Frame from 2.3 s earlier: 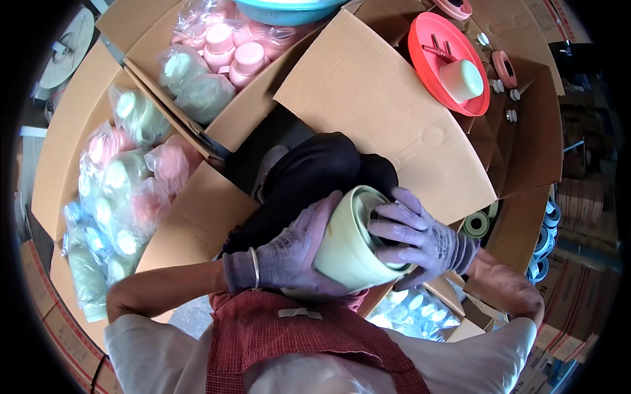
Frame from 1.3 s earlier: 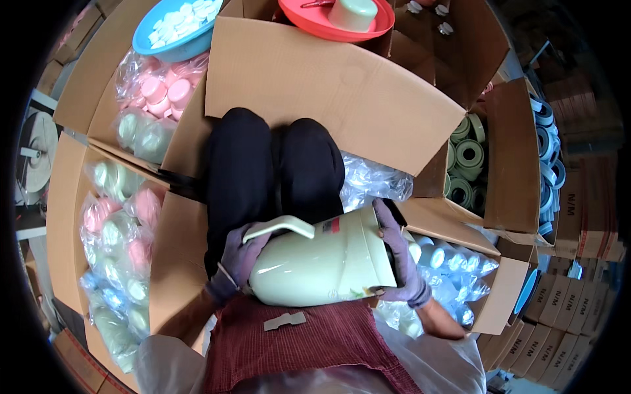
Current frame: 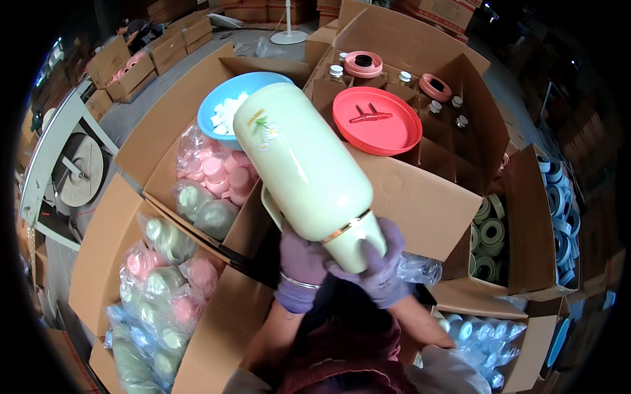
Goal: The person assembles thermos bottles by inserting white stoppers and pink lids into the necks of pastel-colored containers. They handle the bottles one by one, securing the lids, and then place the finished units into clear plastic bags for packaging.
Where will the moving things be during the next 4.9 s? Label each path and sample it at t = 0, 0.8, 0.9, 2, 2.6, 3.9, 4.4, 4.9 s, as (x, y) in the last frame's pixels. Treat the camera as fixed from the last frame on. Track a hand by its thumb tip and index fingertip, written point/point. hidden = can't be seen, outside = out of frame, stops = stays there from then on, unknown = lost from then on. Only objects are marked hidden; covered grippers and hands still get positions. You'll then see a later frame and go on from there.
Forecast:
green thermos body: (304, 165) (285, 270) (284, 270) (300, 310) (307, 266) (346, 294) stops
green cup lid: (356, 244) hidden hidden hidden (221, 260) (367, 254) stops
green thermos base: (260, 98) (322, 249) (318, 248) (360, 316) (380, 276) hidden hidden hidden
red pronged wrench: (370, 116) (371, 109) (374, 112) (386, 347) (398, 248) (387, 134) stops
clear plastic bag: hidden hidden hidden hidden hidden (208, 133) (346, 144) (356, 155)
left hand: (290, 215)/(310, 199) (249, 264)/(251, 252) (251, 263)/(253, 251) (273, 267)/(276, 266) (268, 264)/(270, 261) (217, 139)/(218, 136) (274, 218)/(270, 175) (321, 207)/(308, 186)
right hand: (339, 258)/(361, 238) (370, 118)/(373, 114) (371, 115)/(373, 114) (371, 331)/(378, 320) (380, 251)/(377, 266) (349, 182)/(343, 164) (394, 117)/(383, 117) (382, 202)/(378, 191)

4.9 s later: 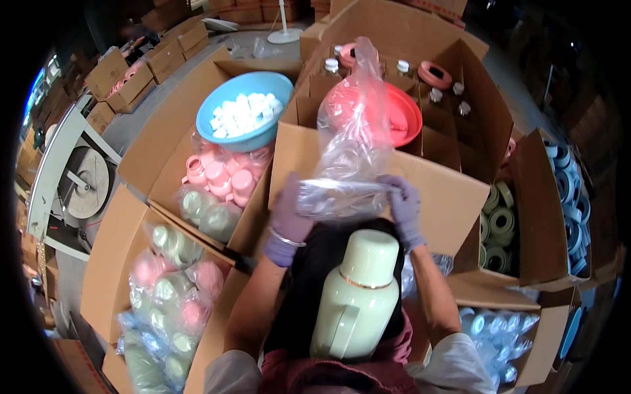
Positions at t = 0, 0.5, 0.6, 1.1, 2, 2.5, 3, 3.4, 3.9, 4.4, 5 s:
green thermos body: (354, 313) (345, 314) (354, 308) (266, 285) (173, 194) stops
green cup lid: (370, 257) (359, 249) (371, 237) (222, 221) (168, 189) stops
clear plastic bag: (353, 148) (356, 277) (365, 294) (253, 281) (173, 192) stops
pink thermos body: (195, 169) (195, 169) (195, 169) (195, 169) (195, 169) (199, 176) (189, 165) (197, 166) (234, 173) (372, 275) (374, 235)
pink cup lid: hidden hidden hidden hidden hidden hidden (206, 168) (343, 144) (399, 104) stops
left hand: (320, 203)/(306, 183) (307, 366)/(303, 363) (307, 338)/(307, 336) (211, 277)/(220, 263) (207, 193)/(204, 186) (204, 175)/(199, 162) (181, 178)/(176, 161) (188, 185)/(178, 175) (162, 219)/(163, 212) (352, 285)/(364, 275) (349, 246)/(357, 247)
right hand: (384, 195)/(378, 184) (377, 322)/(382, 315) (376, 331)/(379, 323) (349, 322)/(342, 312) (218, 170)/(217, 153) (203, 171)/(209, 152) (212, 173)/(205, 151) (348, 154)/(350, 116) (370, 167)/(370, 144) (432, 123)/(429, 118) (439, 79)/(447, 64)

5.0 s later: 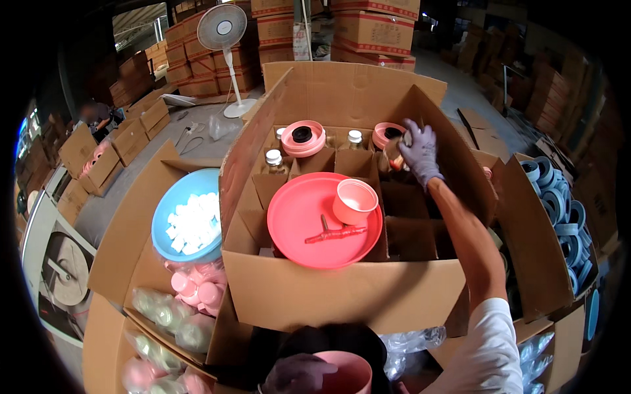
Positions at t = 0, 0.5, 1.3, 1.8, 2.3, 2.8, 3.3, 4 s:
pink thermos body: (340, 374) outside outside (279, 383) (306, 344) (287, 344) outside (328, 380)
silver glass liner: (398, 151) (346, 306) outside (332, 383) (364, 341) outside outside (329, 390)
pink thermos base: (388, 135) (388, 135) (388, 135) (388, 135) (388, 135) (388, 135) (388, 135) (404, 143)
left hand: (319, 378)/(329, 375) (325, 356)/(252, 273) outside/(255, 388) (273, 382)/(276, 368) (301, 368)/(307, 355) (284, 341)/(288, 328) (338, 384)/(328, 374) (340, 344)/(333, 330)
right hand: (404, 144)/(411, 123) (430, 280)/(406, 273) outside outside/(322, 384) (342, 391)/(353, 341) outside/(389, 376) (430, 277)/(434, 259) (398, 189)/(394, 183)

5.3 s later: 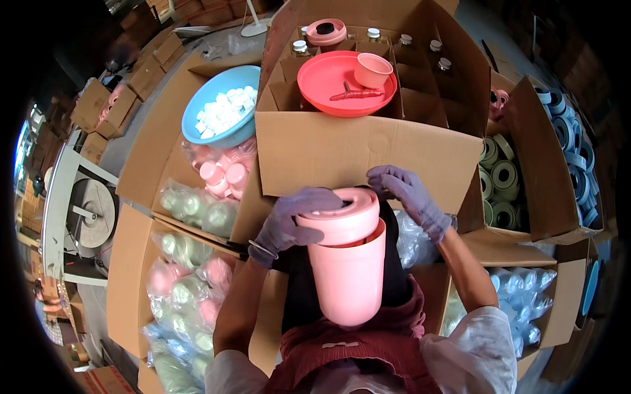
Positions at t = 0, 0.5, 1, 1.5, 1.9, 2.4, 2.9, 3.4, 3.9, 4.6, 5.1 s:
pink thermos body: (347, 274) (349, 279) (359, 282) (370, 307) (375, 276) (365, 261) (376, 241) (377, 234) (371, 239) (257, 155) (301, 161)
pink cup lid: (373, 70) (373, 70) (373, 70) (373, 70) (373, 70) (373, 70) (373, 70) (373, 70) (373, 70) (368, 68) (376, 206)
pink thermos base: (338, 215) (352, 235) (387, 253) (439, 306) (447, 294) (451, 268) (459, 253) (456, 241) (447, 243) (197, 120) (246, 122)
left hand: (327, 240)/(333, 200) (340, 253)/(349, 229) (374, 261)/(378, 245) (348, 267)/(354, 271) (362, 280)/(372, 264) (359, 260)/(362, 244) (366, 249)/(377, 239) (358, 234)/(364, 223) (338, 237)/(343, 225) (281, 195)/(251, 173) (289, 210)/(293, 190)
right hand: (378, 178)/(366, 181) (362, 215)/(346, 212) (377, 221)/(364, 207) (440, 303)/(446, 272) (446, 261)/(440, 248) (454, 254)/(445, 223) (447, 233)/(441, 210) (452, 226)/(441, 196) (450, 258)/(431, 191) (367, 74)/(369, 66) (374, 221)/(389, 205)

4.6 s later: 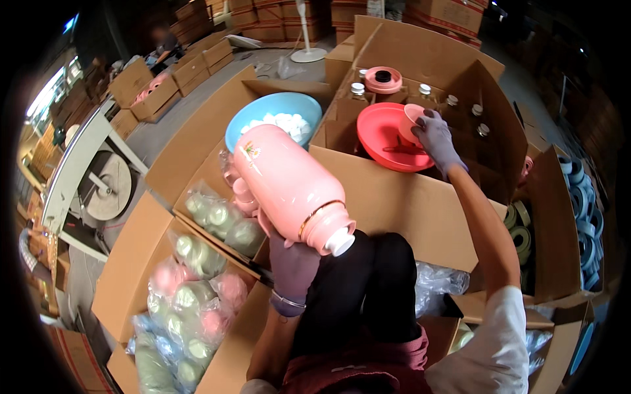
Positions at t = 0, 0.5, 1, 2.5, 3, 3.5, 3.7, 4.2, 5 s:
red pronged wrench: (404, 149) (404, 149) (404, 149) (404, 149) (397, 130) (379, 270) (401, 296) (435, 300) (406, 149)
pink thermos body: (289, 184) (332, 204) (333, 277) (338, 191) (328, 287) (320, 287) (321, 294) (351, 259) (374, 318)
pink cup lid: (414, 123) (415, 257) (388, 376) (386, 274) hidden hidden hidden (289, 196) (388, 259)
pink thermos base: (255, 140) (304, 154) (316, 219) (300, 122) (372, 281) (362, 287) (363, 294) (384, 315) hidden
blue basin of white stoppers: (274, 118) (274, 118) (274, 118) (274, 118) (274, 118) (274, 118) (274, 118) (274, 118) (265, 129)
left hand: (322, 232)/(296, 205) (328, 247)/(333, 229) (347, 330)/(333, 308) (356, 252)/(333, 224) (296, 270)/(297, 263) (330, 246)/(343, 255) (331, 251)/(343, 260) (328, 218)/(327, 206) (260, 163)/(253, 161)
right hand: (412, 130)/(414, 122) (413, 269)/(428, 258) (403, 362)/(396, 365) (419, 272)/(399, 246) (393, 138)/(396, 132) (398, 293)/(380, 289) (396, 309)/(393, 305) (427, 301)/(427, 292) (367, 188)/(360, 171)

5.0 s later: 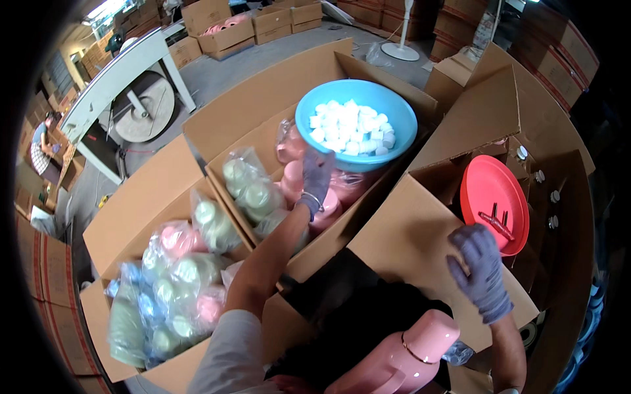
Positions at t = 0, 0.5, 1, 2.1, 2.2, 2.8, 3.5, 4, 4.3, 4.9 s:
pink thermos body: (385, 369) (385, 369) (385, 369) (385, 369) (385, 369) (385, 369) (385, 369) (385, 369) (368, 367) (276, 329)
pink cup lid: (432, 335) (432, 335) (432, 335) (432, 335) (432, 335) (432, 335) (432, 335) (432, 335) (413, 327) (194, 304)
blue basin of white stoppers: (356, 123) (319, 146) (109, 248) (122, 248) stops
clear plastic bag: hidden hidden (335, 178) (374, 135) (395, 133) (474, 262) (443, 247) (403, 311) (380, 354) (270, 350)
left hand: (329, 156)/(321, 147) (295, 200)/(308, 188) (148, 281)/(142, 269) (361, 124)/(364, 116) (373, 122)/(383, 112) (416, 265)/(423, 246) (398, 293)/(402, 277) outside outside (226, 346)/(236, 339)
right hand: (451, 259)/(454, 237) (402, 275)/(399, 257) (412, 283)/(411, 271) (381, 242)/(380, 222) (390, 218)/(395, 192) (527, 198)/(515, 191) (441, 278)/(444, 269) (433, 355)/(442, 348) outside outside/(329, 379)

